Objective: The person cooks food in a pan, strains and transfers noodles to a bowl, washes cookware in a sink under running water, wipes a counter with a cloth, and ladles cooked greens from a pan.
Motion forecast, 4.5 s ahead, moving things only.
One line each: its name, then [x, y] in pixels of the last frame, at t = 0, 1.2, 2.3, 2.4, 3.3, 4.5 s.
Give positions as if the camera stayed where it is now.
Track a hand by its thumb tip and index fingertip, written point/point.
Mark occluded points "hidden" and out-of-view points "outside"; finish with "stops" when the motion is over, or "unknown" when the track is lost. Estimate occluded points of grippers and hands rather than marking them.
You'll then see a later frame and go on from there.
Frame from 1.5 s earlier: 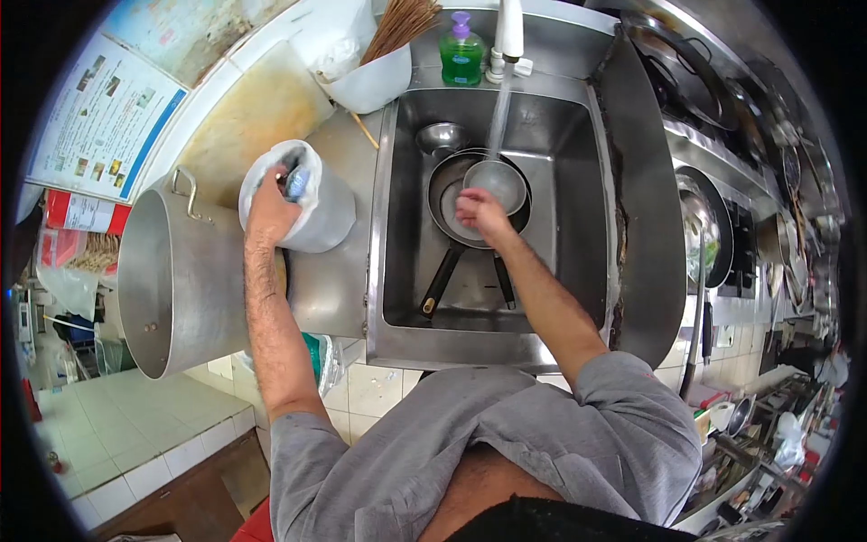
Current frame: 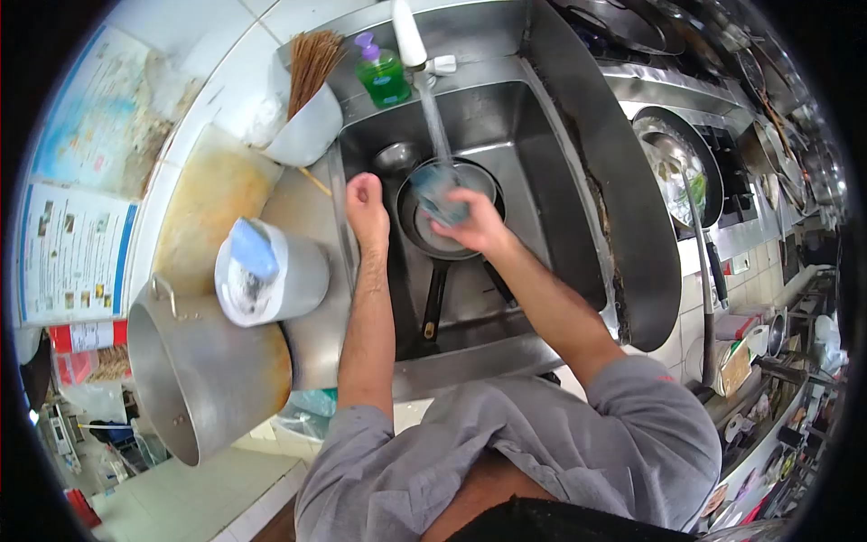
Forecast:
teal and grey scouring sponge: [439, 194] [544, 269] [459, 214] [452, 210] [529, 251] [508, 197]
small steel bowl: [394, 159] [408, 155] [493, 177] [462, 193] [495, 268] [560, 266]
medium steel bowl: [465, 190] [465, 190] [465, 190] [465, 190] [465, 190] [477, 204]
left hand: [374, 179]/[369, 175] [379, 150]/[381, 158] [454, 169]/[450, 160] [428, 187]/[424, 180] [461, 249]/[445, 250] [462, 189]/[455, 187]
right hand: [452, 190]/[436, 188] [547, 254]/[534, 243] [448, 194]/[446, 185] [464, 227]/[455, 214] [537, 232]/[524, 234] [511, 185]/[508, 177]

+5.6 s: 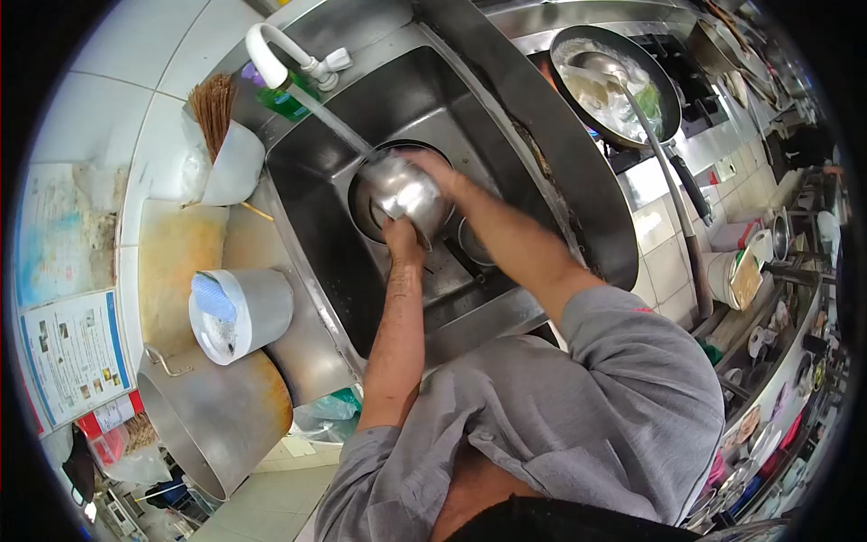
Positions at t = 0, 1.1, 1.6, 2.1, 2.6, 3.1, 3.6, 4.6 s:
teal and grey scouring sponge: hidden hidden hidden hidden [480, 189] [436, 177] [189, 305] [215, 347]
small steel bowl: [477, 241] [477, 241] [477, 241] [484, 235] [446, 153] [354, 169] [330, 156] [281, 190]
medium steel bowl: [406, 192] [402, 183] [409, 155] [389, 196] [383, 217] [391, 179] [380, 148] [336, 150]
left hand: [409, 206]/[401, 196] [359, 188]/[379, 186] [374, 176]/[385, 172] [352, 208]/[340, 192] [355, 238]/[349, 219] [385, 184]/[391, 187] [366, 130]/[357, 132] [330, 166]/[337, 169]
right hand: [397, 158]/[387, 164] [381, 208]/[381, 206] [373, 170]/[373, 172] [487, 209]/[494, 202] [468, 160]/[470, 155] [403, 149]/[407, 141] [156, 283]/[162, 286] [334, 112]/[330, 103]

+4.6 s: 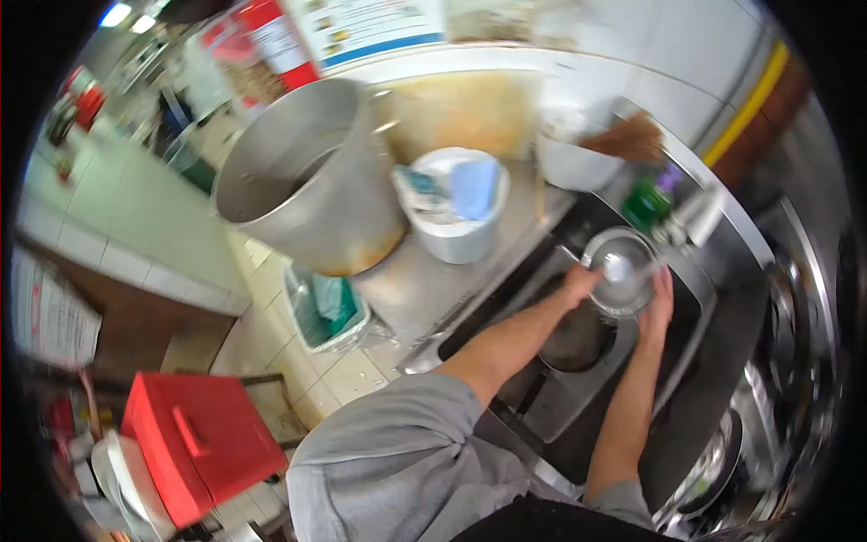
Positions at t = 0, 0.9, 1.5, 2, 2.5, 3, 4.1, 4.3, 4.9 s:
small steel bowl: [620, 270] [674, 294] [643, 294] [632, 307] [615, 310] [599, 305] [531, 344] [534, 374] outside
medium steel bowl: [620, 275] [656, 290] [625, 293] [617, 305] [605, 306] [591, 300] [527, 333] [531, 357] outside
worn frying pan with black and gold handle: [574, 329] [574, 329] [574, 329] [575, 330] [584, 342] [610, 356] [578, 354] [568, 347] [578, 330]
left hand: [605, 271]/[597, 273] [654, 269]/[669, 258] [631, 267]/[638, 266] [623, 280]/[631, 274] [613, 282]/[623, 277] [596, 275]/[598, 264] [500, 317]/[504, 312] [508, 324]/[530, 314] outside
right hand: [657, 271]/[659, 260] [693, 261]/[695, 254] [649, 299]/[649, 301] [497, 337]/[492, 339] [559, 401]/[561, 410] [554, 430]/[562, 428] [530, 416]/[526, 422] [541, 443]/[560, 436] outside

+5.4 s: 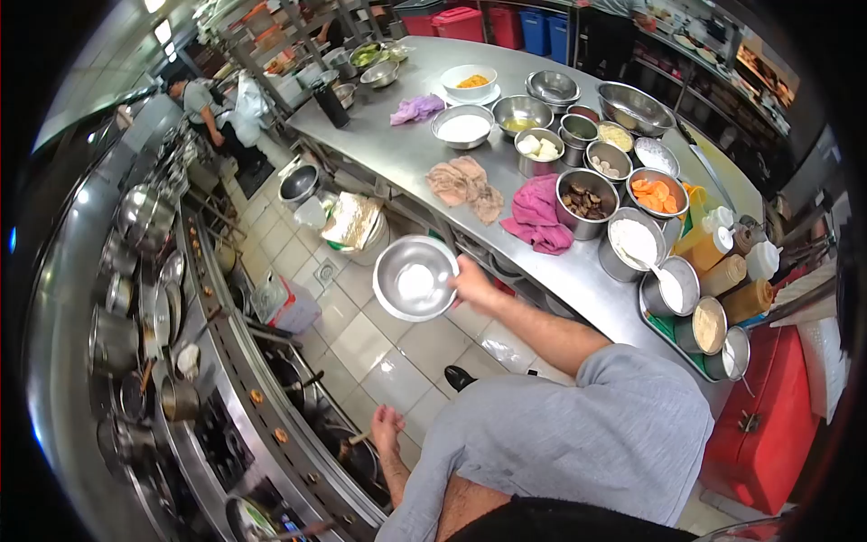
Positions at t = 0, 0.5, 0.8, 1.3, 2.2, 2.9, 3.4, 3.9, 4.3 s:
small steel bowl: [416, 276] [533, 71] [539, 72] hidden hidden hidden hidden hidden hidden
medium steel bowl: [415, 280] [534, 75] [539, 74] hidden hidden hidden hidden hidden hidden
left hand: [391, 410]/[385, 405] [361, 406]/[360, 406] [397, 418]/[397, 417] [430, 471]/[427, 474] outside outside outside outside outside
right hand: [447, 282]/[447, 269] [545, 87]/[549, 87] [486, 72]/[483, 77] [313, 344]/[312, 345] outside outside outside outside unknown

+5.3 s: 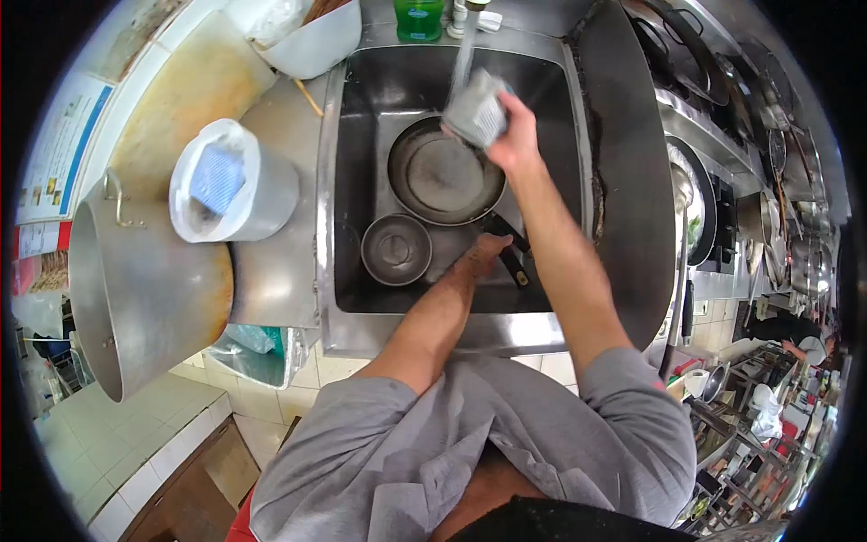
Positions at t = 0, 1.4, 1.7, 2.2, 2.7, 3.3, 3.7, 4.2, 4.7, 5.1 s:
teal and grey scouring sponge: [477, 110] [398, 184] [417, 141] [510, 192] [439, 166] [315, 136] [199, 184] stops
worn frying pan with black and gold handle: [446, 172] [447, 180] [448, 186] [436, 162] [474, 159] [446, 169] [427, 151] [462, 138] [471, 134] [459, 145]
left hand: [508, 237]/[502, 247] [456, 297]/[444, 291] [454, 306]/[443, 302] [457, 258]/[448, 263] [471, 298]/[459, 296] [438, 265]/[433, 270] [426, 253]/[414, 257] [425, 219]/[422, 216] [460, 56]/[464, 67] [434, 223]/[414, 221]
right hand: [503, 90]/[479, 81] [405, 198]/[401, 190] [428, 151]/[428, 145] [514, 196]/[516, 190] [529, 138]/[508, 131] [325, 98]/[323, 94] [407, 86]/[422, 67] [505, 183]/[507, 170] [522, 172]/[528, 152] [498, 195]/[491, 185]

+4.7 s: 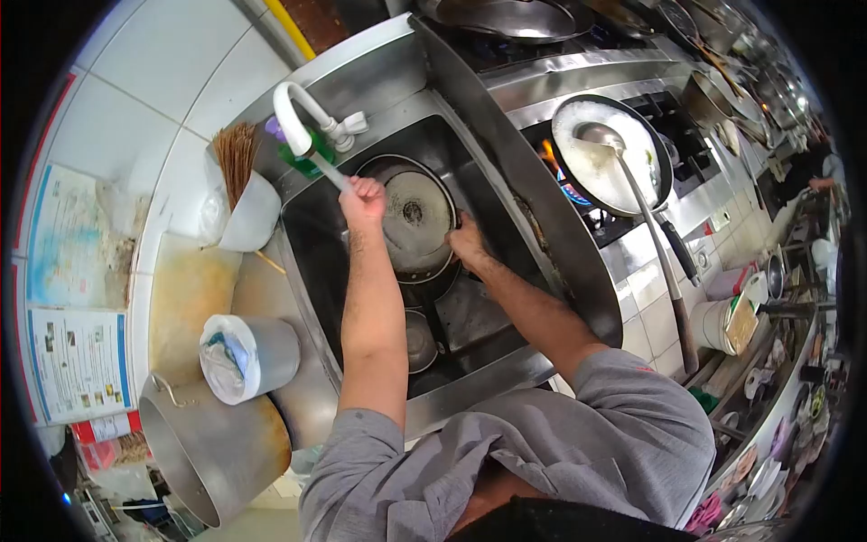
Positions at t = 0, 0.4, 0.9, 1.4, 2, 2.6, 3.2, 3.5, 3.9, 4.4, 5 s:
worn frying pan with black and gold handle: [410, 217] [404, 234] [408, 212] [393, 253] [404, 226] [351, 319] [382, 325] [407, 350] [698, 350] [803, 345] [781, 243]
white tap handle: [355, 123] [355, 123] [355, 123] [355, 123] [355, 123] [353, 123] [397, 148] hidden hidden hidden hidden
left hand: [347, 174]/[353, 182] [400, 318]/[386, 322] [444, 308]/[441, 312] [392, 366]/[383, 356] [434, 327]/[426, 329] [389, 432]/[375, 434] [414, 445]/[395, 440] [446, 461]/[435, 456] [569, 443]/[592, 455] [752, 399]/[745, 403] [766, 288]/[764, 293]
right hand: [451, 234]/[451, 211] [449, 262]/[441, 255] [460, 217]/[462, 206] [414, 196]/[408, 192] [340, 183]/[332, 179] [345, 120]/[356, 110] [456, 329]/[451, 337] [554, 423]/[552, 427] [626, 419]/[626, 408] [704, 440]/[704, 435] [710, 422]/[710, 420]

